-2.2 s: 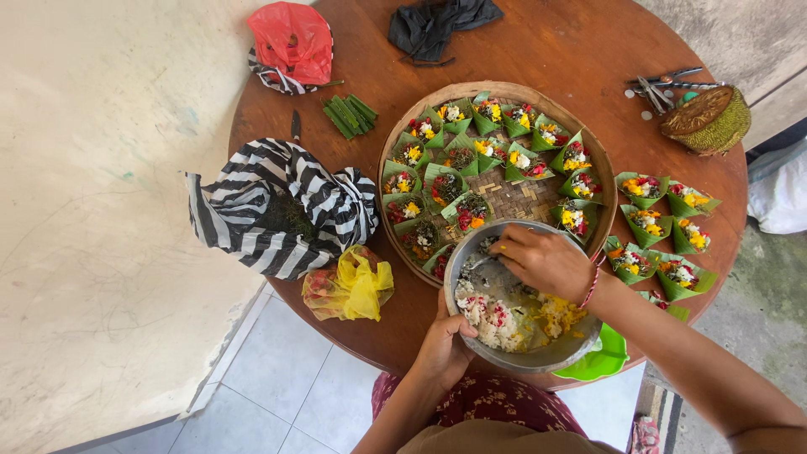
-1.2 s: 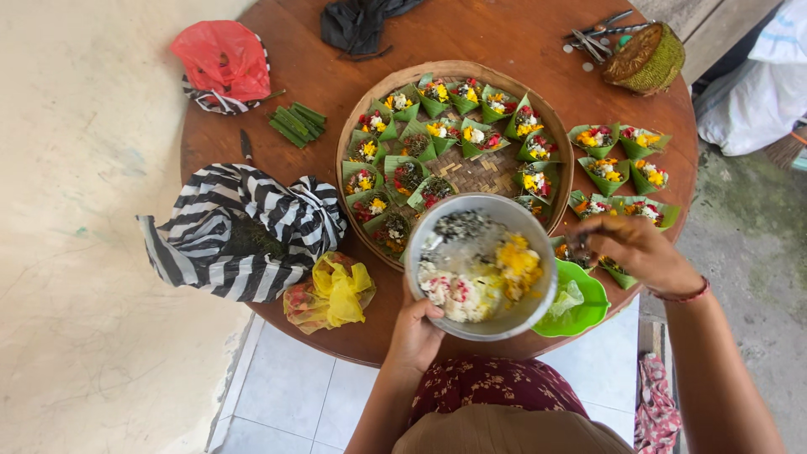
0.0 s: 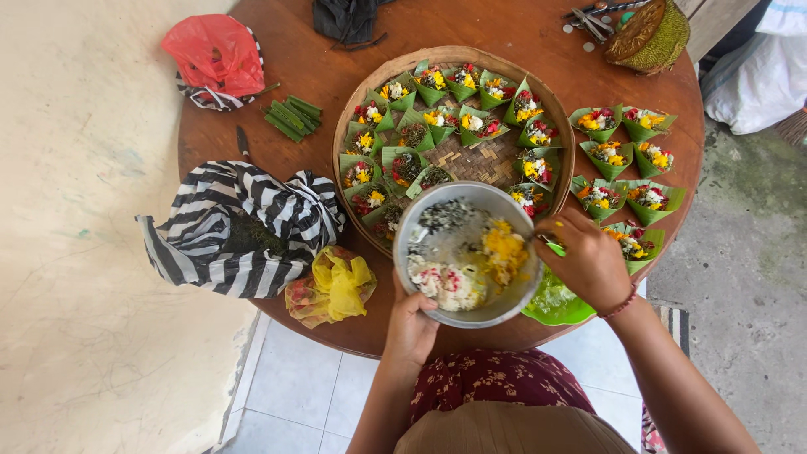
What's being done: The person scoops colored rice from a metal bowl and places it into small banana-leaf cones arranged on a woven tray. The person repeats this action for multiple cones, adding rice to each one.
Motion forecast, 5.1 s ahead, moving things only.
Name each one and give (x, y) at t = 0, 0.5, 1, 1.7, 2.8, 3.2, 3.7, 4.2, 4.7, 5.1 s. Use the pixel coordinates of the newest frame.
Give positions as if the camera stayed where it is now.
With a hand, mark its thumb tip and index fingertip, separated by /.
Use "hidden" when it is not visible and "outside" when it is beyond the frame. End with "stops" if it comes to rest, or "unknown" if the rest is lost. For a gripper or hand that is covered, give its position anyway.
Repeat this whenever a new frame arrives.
metal bowl of colored rice: (468, 255) (512, 279) (512, 278) (509, 285) (507, 274) (511, 274) (504, 267) (505, 265) (510, 269) (509, 273)
left hand: (429, 305)/(413, 253) (464, 316)/(454, 262) (463, 315)/(455, 262) (463, 317)/(455, 266) (458, 312)/(450, 261) (465, 314)/(452, 261) (429, 280)/(462, 269) (430, 275)/(455, 263) (434, 281)/(454, 264) (437, 280)/(453, 263)
right hand: (535, 246)/(538, 236) (498, 251)/(484, 233) (553, 265)/(530, 256) (544, 278)/(513, 258) (534, 286)/(525, 275) (519, 261)/(511, 251) (496, 313)/(463, 287) (480, 319)/(450, 280) (490, 285)/(468, 274) (485, 317)/(460, 293)

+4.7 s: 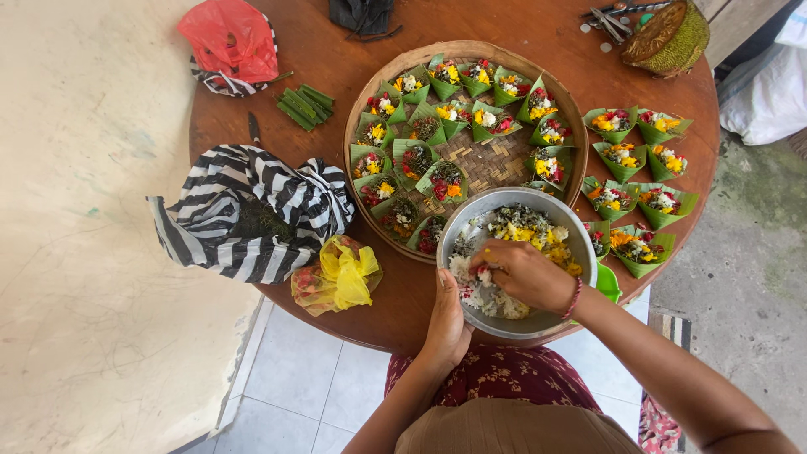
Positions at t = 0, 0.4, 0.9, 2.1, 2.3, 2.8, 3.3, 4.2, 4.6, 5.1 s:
metal bowl of colored rice: (516, 262) (514, 266) (518, 261) (513, 258) (510, 256) (501, 250) (503, 249) (491, 244) (495, 249) (500, 252)
left hand: (440, 271)/(459, 256) (443, 271)/(459, 255) (445, 266)/(464, 253) (438, 262)/(455, 244) (437, 265)/(451, 247) (430, 261)/(442, 237) (435, 259)/(447, 237) (425, 262)/(436, 239) (426, 263)/(441, 243) (425, 268)/(443, 247)
right hand: (495, 277)/(473, 266) (489, 309)/(465, 285) (496, 284)/(467, 260) (470, 291)/(460, 268) (488, 278)/(479, 264) (493, 302)/(465, 274) (488, 289)/(464, 271) (505, 289)/(486, 266) (473, 308)/(458, 262) (491, 274)/(466, 263)

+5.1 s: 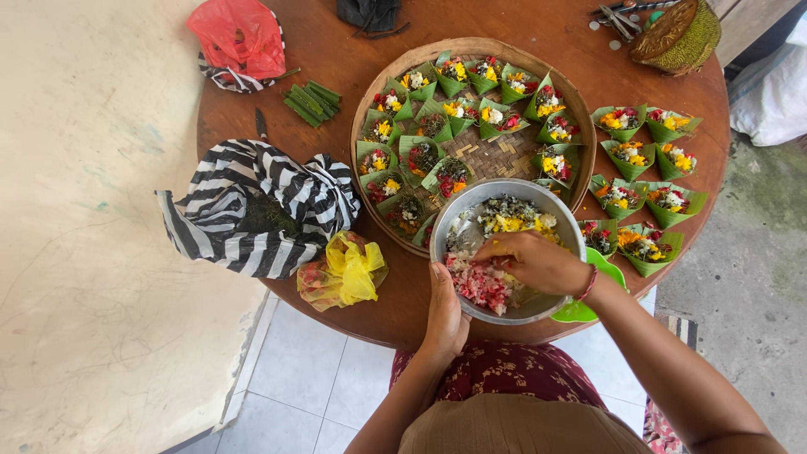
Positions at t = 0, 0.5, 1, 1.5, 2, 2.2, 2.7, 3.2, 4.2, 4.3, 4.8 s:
metal bowl of colored rice: (508, 251) (508, 256) (508, 249) (507, 247) (502, 249) (504, 247) (511, 252) (502, 250) (516, 248) (515, 245) (517, 238)
left hand: (434, 266)/(451, 245) (434, 263)/(451, 246) (434, 260)/(451, 240) (430, 263)/(455, 243) (429, 265)/(442, 242) (432, 265)/(436, 241) (444, 266)/(447, 238) (431, 264)/(440, 237) (443, 255)/(451, 235) (440, 253)/(452, 233) (439, 250)/(453, 229)
right hand: (500, 273)/(474, 262) (499, 305)/(469, 288) (511, 278)/(473, 247) (492, 266)/(474, 254) (492, 275)/(478, 262) (509, 262)/(487, 240) (485, 274)/(467, 256) (461, 285)/(452, 267) (502, 271)/(478, 250) (503, 276)/(478, 246) (516, 259)/(504, 235)

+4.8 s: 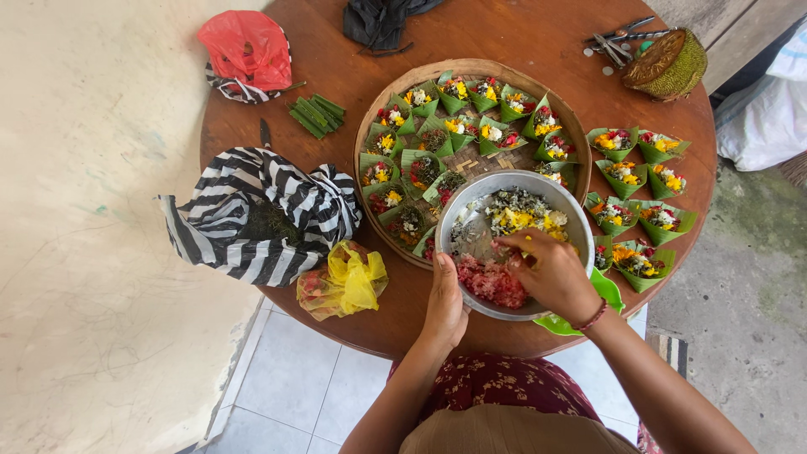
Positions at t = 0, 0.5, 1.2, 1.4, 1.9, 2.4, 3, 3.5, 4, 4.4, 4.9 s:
metal bowl of colored rice: (514, 245) (506, 236) (501, 236) (504, 237) (514, 242) (506, 243) (509, 248) (523, 250) (462, 221) (463, 222) (469, 228)
left hand: (438, 256)/(452, 236) (435, 251)/(439, 228) (436, 256)/(434, 233) (437, 255)/(438, 233) (440, 259)/(439, 239) (434, 257)/(439, 236) (436, 257)/(453, 237) (447, 257)/(457, 237) (397, 249)/(403, 229) (396, 249)/(406, 226) (406, 250)/(413, 227)
right hand: (513, 265)/(501, 242) (516, 271)/(514, 246) (517, 264)/(498, 241) (512, 265)/(488, 242) (503, 255)/(485, 241) (491, 277)/(478, 271) (500, 292)/(475, 282) (490, 288)/(480, 280) (548, 295)/(542, 285) (556, 287)/(546, 289) (562, 266)/(553, 262)

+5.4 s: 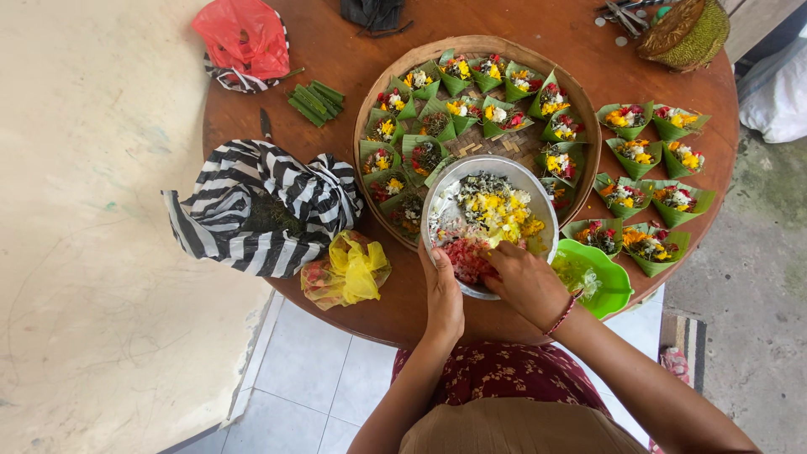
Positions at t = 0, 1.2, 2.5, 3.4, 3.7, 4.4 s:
metal bowl of colored rice: (489, 227) (346, 228) (361, 207) (432, 197) (434, 202) (449, 201)
left hand: (432, 252)/(432, 224) (295, 286)/(312, 265) (308, 249)/(323, 236) (370, 228)/(379, 213) (375, 232)/(381, 216) (387, 227)/(394, 211)
right hand: (487, 281)/(490, 259) (447, 121)/(442, 123) (453, 122)/(448, 125) (435, 243)/(416, 219) (444, 241)/(424, 232) (440, 242)/(430, 228)

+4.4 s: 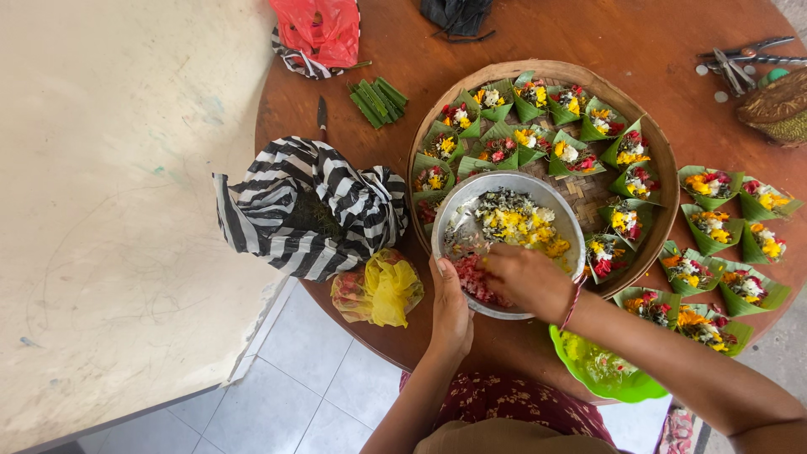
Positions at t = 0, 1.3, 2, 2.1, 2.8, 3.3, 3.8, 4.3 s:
metal bowl of colored rice: (508, 245) (482, 235) (486, 237) (486, 239) (475, 242) (474, 243) (475, 242) (500, 239)
clump of red rice: hidden (558, 141) (571, 118) (568, 118) (547, 149) (542, 154) (542, 152) (549, 138)
left hand: (438, 261)/(444, 238) (418, 251)/(433, 237) (417, 249)/(433, 242) (417, 251)/(432, 244) (410, 252)/(427, 245) (410, 253)/(426, 248) (411, 252)/(427, 244) (436, 252)/(444, 237)
right hand: (487, 282)/(479, 265) (572, 135)/(550, 139) (588, 108)/(572, 110) (583, 108)/(571, 115) (555, 142)/(545, 147) (550, 150)/(535, 152) (549, 150)/(538, 149) (521, 210)/(513, 196)

